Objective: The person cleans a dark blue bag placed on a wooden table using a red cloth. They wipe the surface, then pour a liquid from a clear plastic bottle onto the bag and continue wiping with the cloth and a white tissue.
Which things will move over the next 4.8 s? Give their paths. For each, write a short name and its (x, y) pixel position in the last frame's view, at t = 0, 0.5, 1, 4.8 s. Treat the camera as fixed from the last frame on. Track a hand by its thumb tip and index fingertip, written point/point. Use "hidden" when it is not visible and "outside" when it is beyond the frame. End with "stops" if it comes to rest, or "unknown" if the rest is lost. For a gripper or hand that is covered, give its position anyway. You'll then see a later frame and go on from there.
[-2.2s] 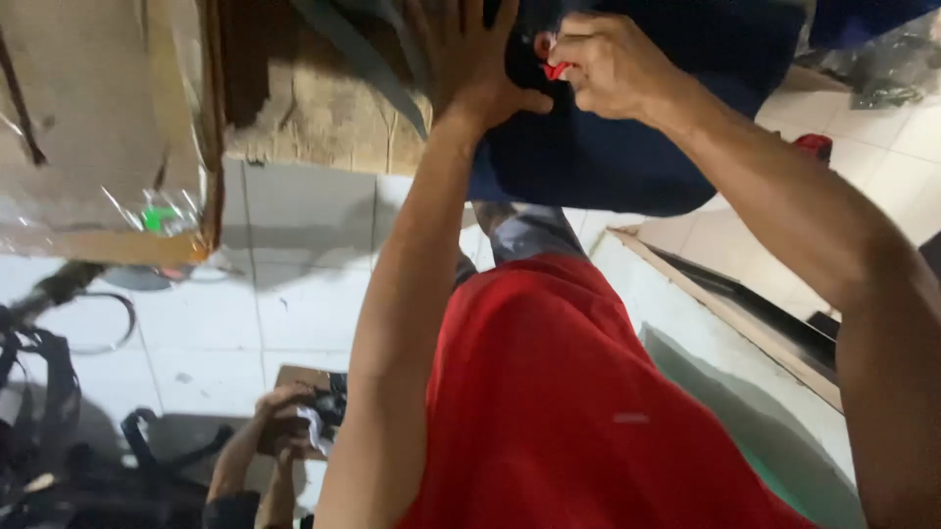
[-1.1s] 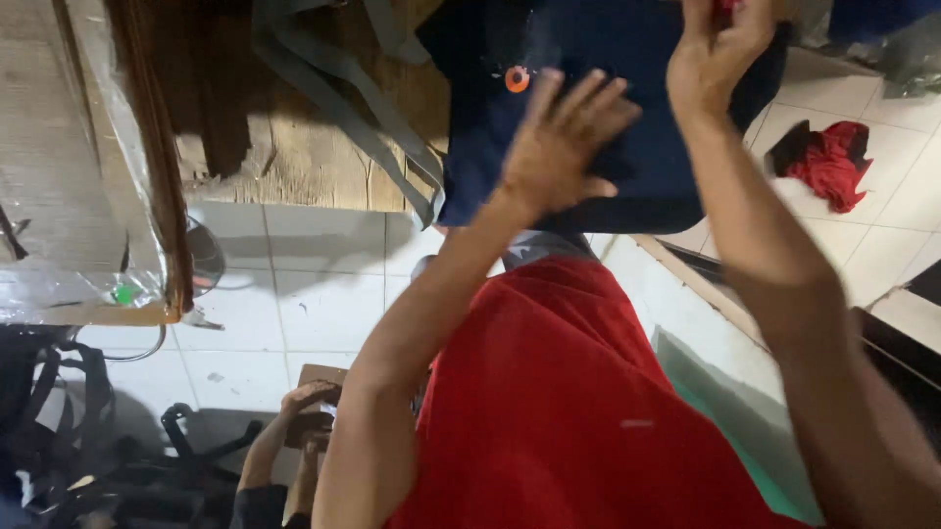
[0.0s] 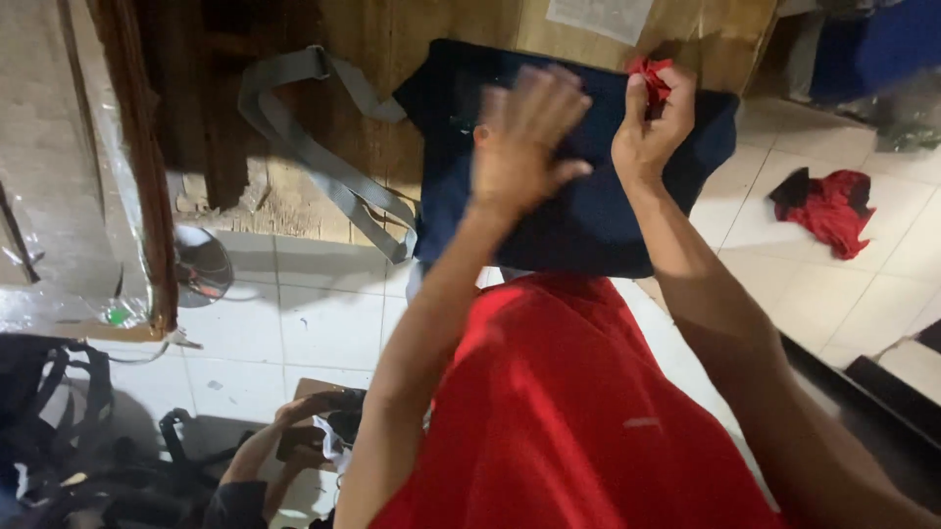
small red cloth: (651, 79) (595, 117) (528, 129) hidden
left hand: (584, 155)/(563, 85) (585, 164)/(564, 112) (514, 133)/(497, 114) unknown
right hand: (643, 78)/(653, 72) (612, 127)/(625, 80) (527, 139)/(545, 98) unknown

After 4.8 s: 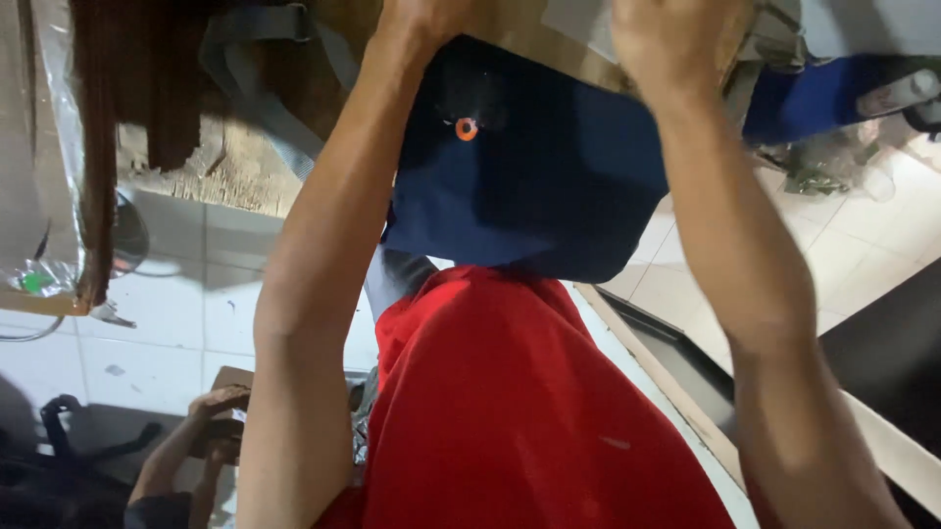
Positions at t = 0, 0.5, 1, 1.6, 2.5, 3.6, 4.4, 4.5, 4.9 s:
small red cloth: hidden (494, 113) hidden hidden hidden hidden (458, 138) hidden hidden

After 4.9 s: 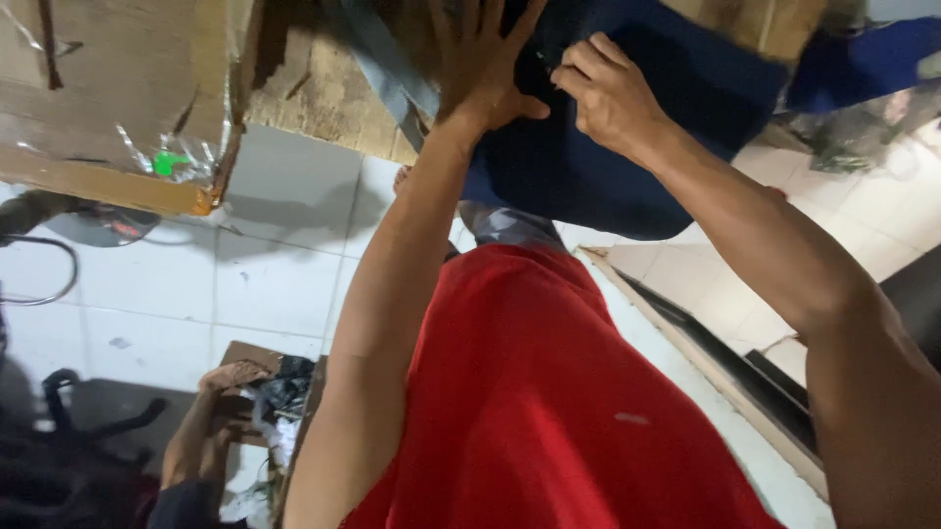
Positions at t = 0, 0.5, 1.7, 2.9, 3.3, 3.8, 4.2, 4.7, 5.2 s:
small red cloth: hidden hidden (567, 59) (571, 66) (558, 81) (556, 72) (554, 64) (548, 71) (547, 62)
right hand: (583, 80)/(556, 74) (570, 58)/(552, 65) (587, 52)/(568, 61) (583, 67)/(569, 66) (580, 79)/(561, 73) (561, 64)/(558, 67) stops

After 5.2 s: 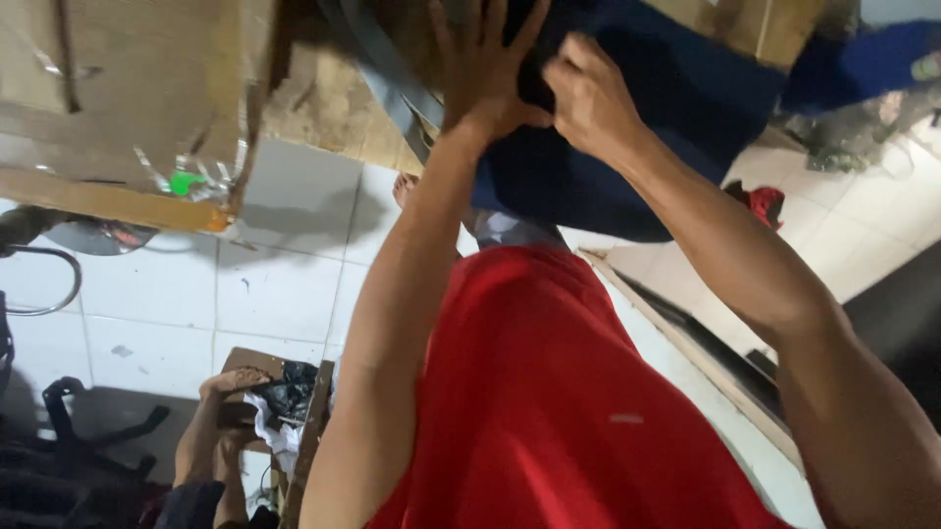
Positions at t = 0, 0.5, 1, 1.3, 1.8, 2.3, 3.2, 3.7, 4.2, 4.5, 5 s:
small red cloth: (548, 68) (547, 59) (546, 49) (532, 74) (550, 65) (567, 55) (553, 67) (529, 49) (533, 48) (526, 40) (544, 62)
dark blue bag with grey strap: (617, 121) (617, 121) (617, 116) (616, 120) (625, 110) (628, 119) (629, 114) (627, 107) (632, 117) stops
left hand: (545, 114)/outside (548, 113)/outside (549, 103)/outside (544, 104)/outside (542, 105)/outside (548, 118)/outside (550, 116)/outside (546, 98)/outside (545, 110)/outside (536, 94)/outside (549, 113)/outside
right hand: (561, 72)/(565, 86) (557, 70)/(564, 82) (547, 66)/(548, 48) (551, 84)/(553, 82) (557, 64)/(553, 58) (574, 67)/(575, 72) (567, 80)/(567, 84) (552, 70)/(548, 67) (557, 64)/(557, 60) (551, 62)/(551, 59) (562, 74)/(561, 76)

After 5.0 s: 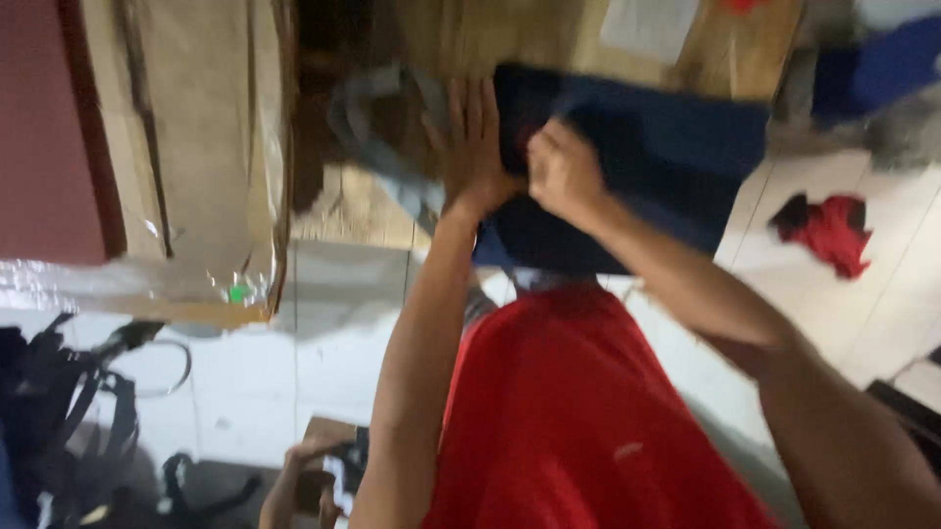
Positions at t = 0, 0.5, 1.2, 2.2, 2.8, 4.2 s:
small red cloth: (526, 141) (550, 100) (508, 106) (545, 148) (697, 29) (618, 178)
left hand: (542, 180)/(483, 79) (541, 180)/(481, 81) (538, 182)/(485, 83) (541, 184)/(496, 81) (571, 170)/(531, 88) (613, 186)/(597, 154)
right hand: (545, 148)/(543, 149) (548, 116)/(551, 120) (530, 129)/(529, 122) (560, 151)/(557, 156) (682, 36)/(690, 15) (641, 177)/(636, 156)

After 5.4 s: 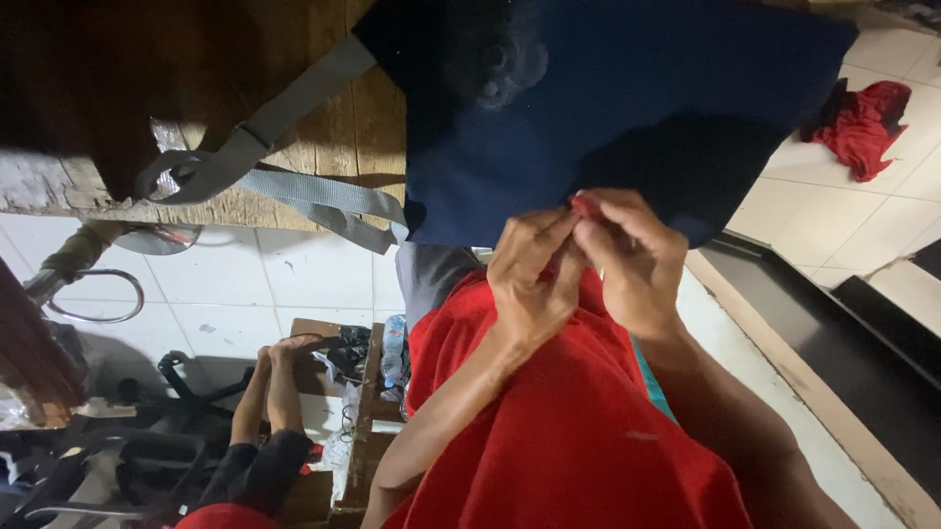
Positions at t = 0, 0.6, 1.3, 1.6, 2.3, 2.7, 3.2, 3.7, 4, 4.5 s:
small red cloth: (584, 207) (579, 166) (616, 159) (673, 167) (931, 281) outside outside outside outside outside
left hand: (573, 232)/(584, 218) (588, 184)/(579, 164) (583, 154)/(568, 123) (645, 179)/(630, 136) (874, 283)/(874, 173) outside outside/(930, 196) outside unknown
right hand: (576, 227)/(580, 201) (566, 193)/(589, 149) (625, 151)/(641, 85) (662, 174)/(715, 71) outside outside outside unknown

